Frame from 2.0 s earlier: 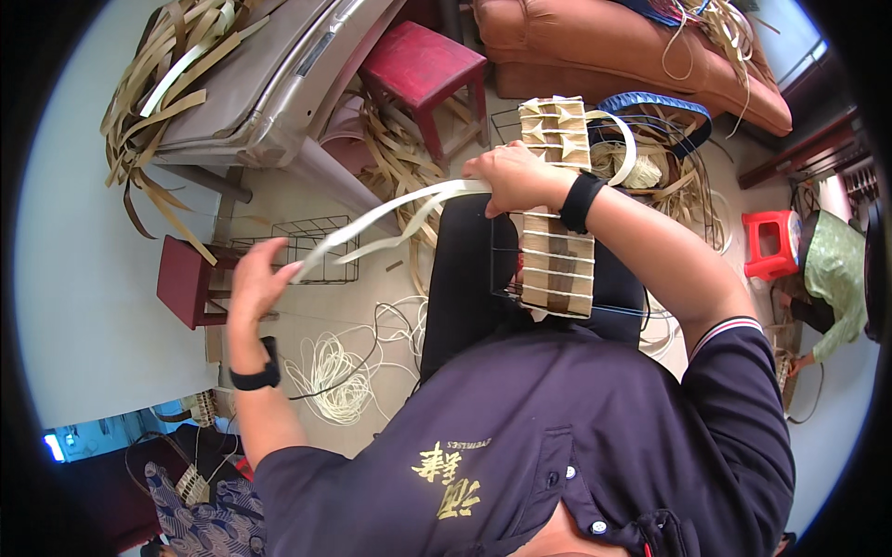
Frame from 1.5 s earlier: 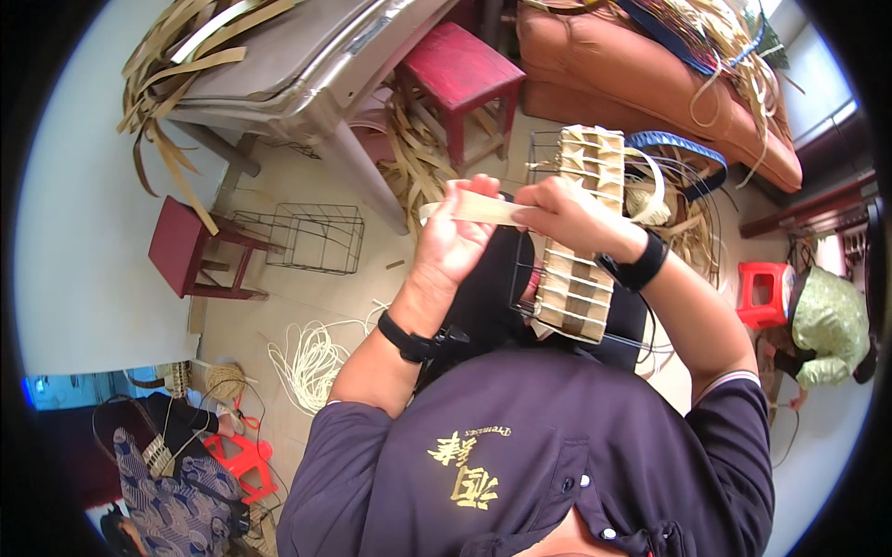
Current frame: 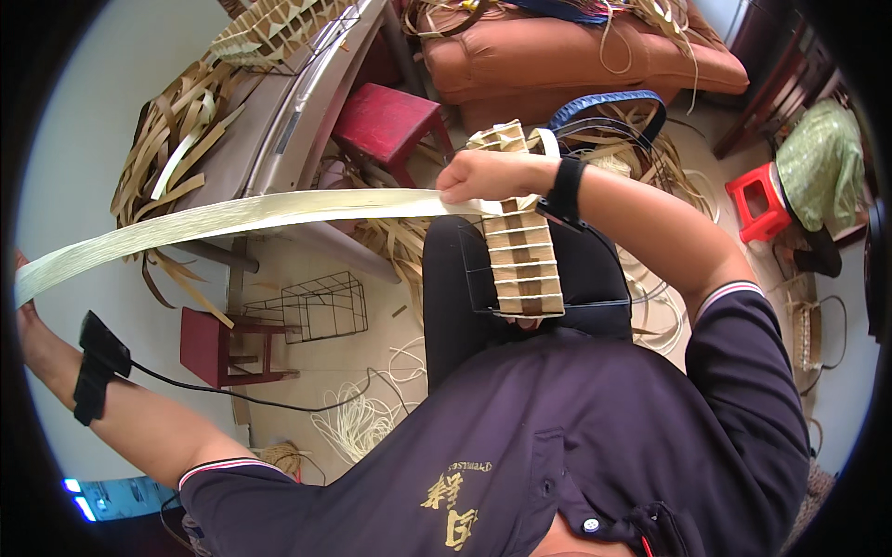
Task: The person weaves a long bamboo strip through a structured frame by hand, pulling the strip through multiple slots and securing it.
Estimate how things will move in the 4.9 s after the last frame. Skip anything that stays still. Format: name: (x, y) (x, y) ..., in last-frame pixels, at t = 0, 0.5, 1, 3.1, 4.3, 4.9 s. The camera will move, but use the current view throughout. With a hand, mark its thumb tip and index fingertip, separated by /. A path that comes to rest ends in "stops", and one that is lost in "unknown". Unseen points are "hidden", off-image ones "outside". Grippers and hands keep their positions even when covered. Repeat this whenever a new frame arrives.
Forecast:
long cream weaving strip: (251, 213) (247, 209) (351, 223) (466, 393) (440, 224) (432, 228)
right hand: (443, 198)/(455, 203) (440, 210)/(450, 223) (422, 225)/(409, 215) unknown

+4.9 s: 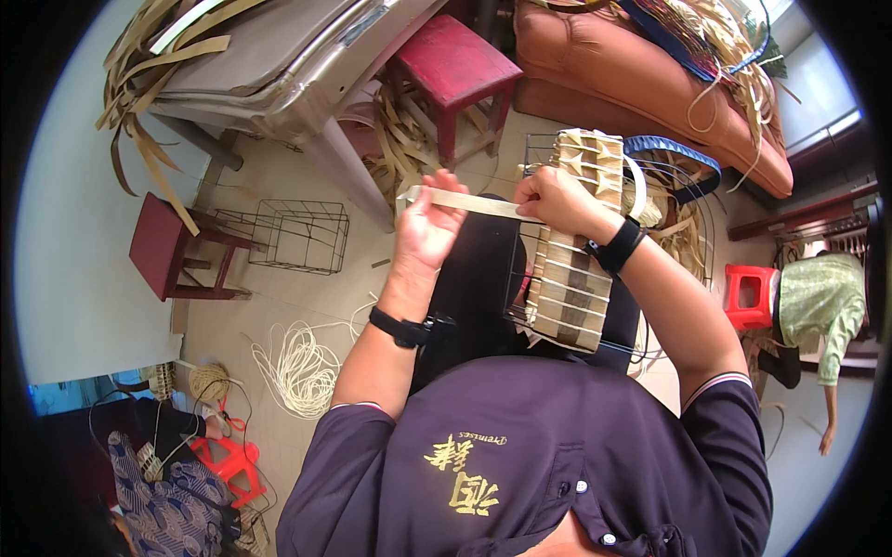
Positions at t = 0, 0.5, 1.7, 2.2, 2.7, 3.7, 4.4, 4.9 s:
long cream weaving strip: (474, 203) (386, 233) (486, 197) (474, 205) (499, 201) (476, 204) (471, 201) (460, 204)
partly woven wire basket frame: (574, 244) (573, 247) (606, 237) (606, 237) (606, 237) (586, 241) (581, 239) (578, 240)
left hand: (422, 183)/(429, 177) (267, 243)/(267, 241) (420, 251)/(432, 212) (523, 306)/(541, 275) (569, 285)/(586, 266) (550, 240)/(564, 235) (564, 234)/(582, 228) (569, 235)/(580, 224)
right hand: (523, 210)/(521, 206) (523, 217)/(524, 212) (506, 279)/(494, 264) (559, 294)/(564, 294) (598, 288)/(601, 277) (605, 269)/(607, 261) (595, 247)/(601, 249) (594, 245)/(599, 249)

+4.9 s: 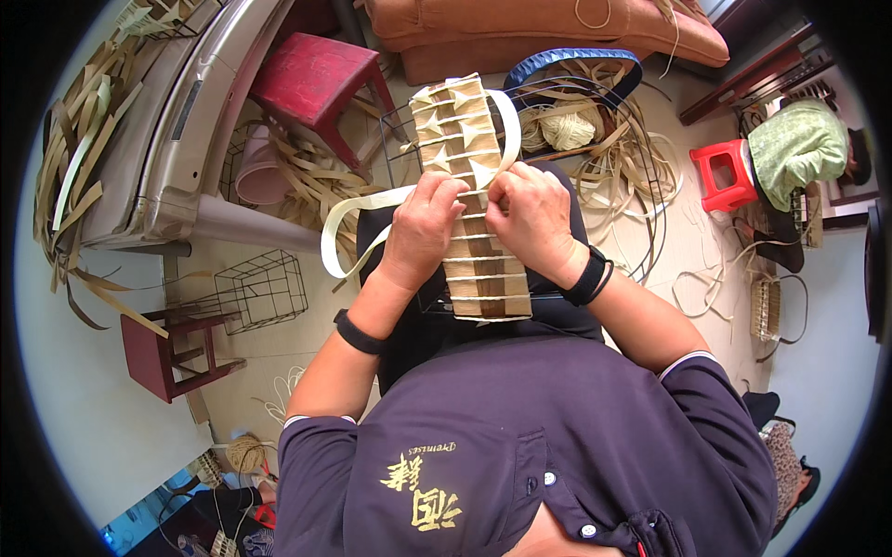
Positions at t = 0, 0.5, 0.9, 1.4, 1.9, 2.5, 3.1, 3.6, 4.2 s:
long cream weaving strip: (332, 226) (329, 226) (532, 185) (622, 192) (655, 199) (619, 232) (596, 220) (590, 206) (582, 211)
left hand: (459, 202)/(463, 186) (462, 203)/(466, 191) (412, 240)/(413, 198) (403, 231)/(403, 199) (446, 221)/(449, 211) (562, 369)/(564, 297) (496, 339)/(493, 324) (482, 310)/(479, 300) (484, 323)/(490, 312)
right hand: (494, 200)/(499, 202) (488, 201)/(495, 199) (631, 159)/(631, 160) (818, 223)/(817, 228) (836, 255)/(836, 237) (569, 332)/(568, 324) (508, 340)/(515, 338) (502, 310)/(502, 304) (499, 300)/(507, 310)

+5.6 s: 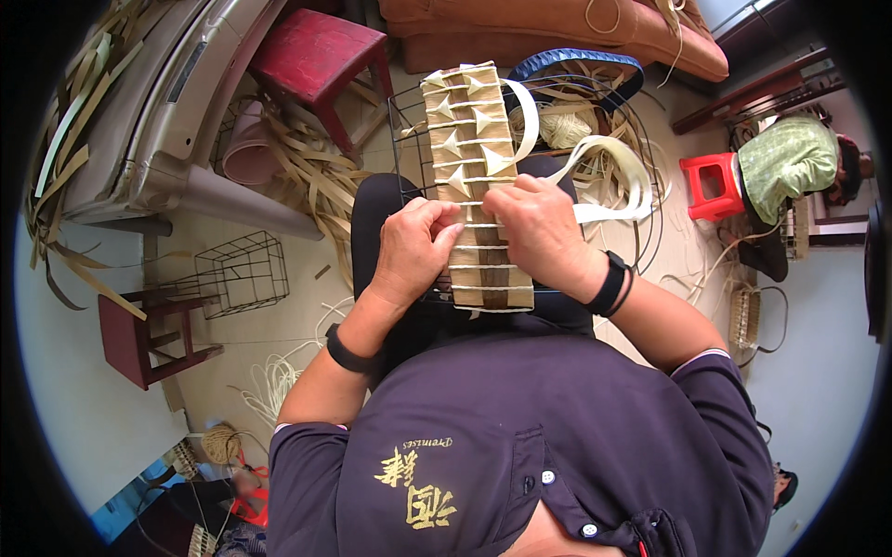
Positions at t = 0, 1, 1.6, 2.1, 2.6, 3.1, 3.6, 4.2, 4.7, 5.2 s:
long cream weaving strip: (630, 164) (618, 192) (404, 221) (348, 246) (356, 237) (551, 111) (578, 93) (575, 153) (585, 158) (583, 162)
left hand: (454, 224)/(452, 209) (452, 219)/(441, 220) (246, 262)/(244, 259) (199, 310)/(206, 308) (221, 258)/(206, 258) (444, 166)/(437, 169) (440, 176)/(428, 176) (398, 189)/(391, 189) (357, 186)/(349, 184) (329, 199)/(322, 198)
right hand: (509, 216)/(499, 209) (508, 224)/(495, 194) (577, 228)/(564, 222) (544, 237)/(526, 223) (531, 151)/(529, 136) (529, 152)/(528, 154) (591, 125)/(562, 103) (615, 131)/(618, 141) (657, 125)/(644, 128) (671, 122)/(655, 125)

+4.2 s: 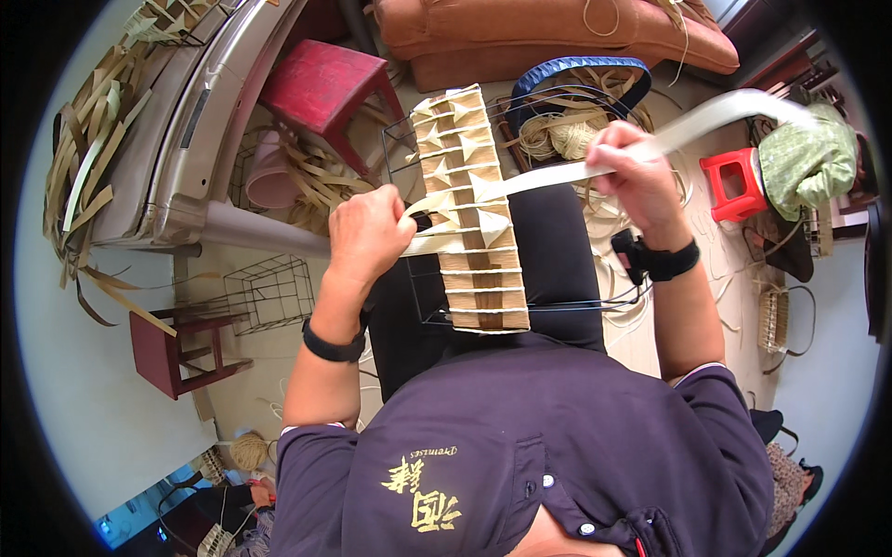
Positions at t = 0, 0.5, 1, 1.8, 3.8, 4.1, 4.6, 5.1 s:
long cream weaving strip: (557, 174) (569, 178) (568, 182) (527, 191) (535, 206) (516, 207) (506, 216) (535, 213)
left hand: (399, 217)/(393, 217) (362, 214)/(355, 213) (338, 227)/(333, 226) (392, 216)/(380, 196) (386, 225)/(386, 224) (427, 221)/(436, 225) (408, 217)/(418, 212) (417, 218)/(417, 209)
right hand: (603, 145)/(608, 155) (651, 132)/(638, 137) (668, 127)/(651, 132) (571, 161)/(562, 170) (590, 204)/(578, 204) (546, 212)/(545, 205) (532, 223)/(528, 212) (569, 225)/(571, 204)

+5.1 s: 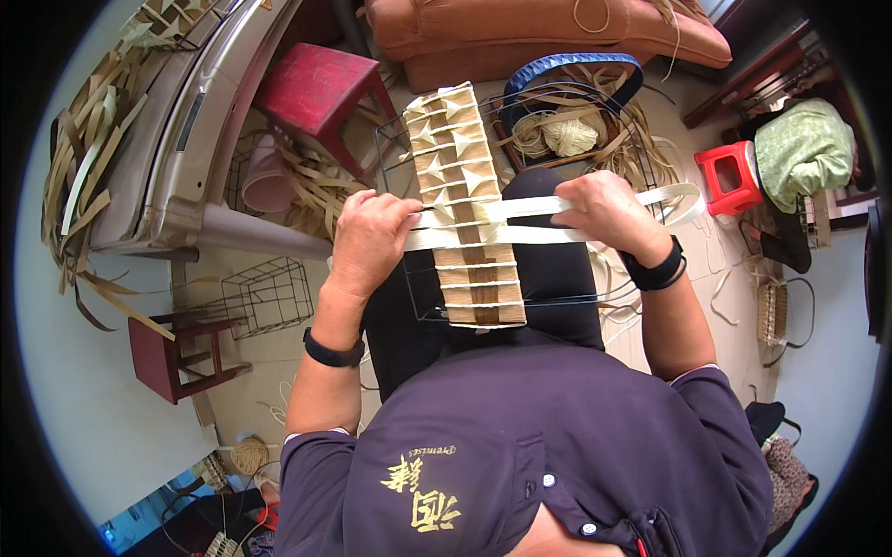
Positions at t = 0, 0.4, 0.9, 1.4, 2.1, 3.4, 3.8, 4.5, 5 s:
long cream weaving strip: (530, 207) (595, 237) (557, 169) (432, 239) (420, 238) (438, 236) (389, 241) (315, 256) (339, 260)
left hand: (413, 215)/(412, 206) (415, 218)/(421, 203) (440, 213)/(439, 204) (426, 239)/(409, 230) (389, 237)/(388, 237) (419, 230)/(405, 234) (348, 263)/(347, 243) (216, 322)/(218, 316) (203, 323)/(219, 314)
right hand: (565, 219)/(566, 199) (623, 191)/(614, 149) (495, 204)/(498, 199) (499, 208)/(503, 205) (510, 214)/(492, 211) (493, 227)/(480, 208) (501, 227)/(486, 207) stops

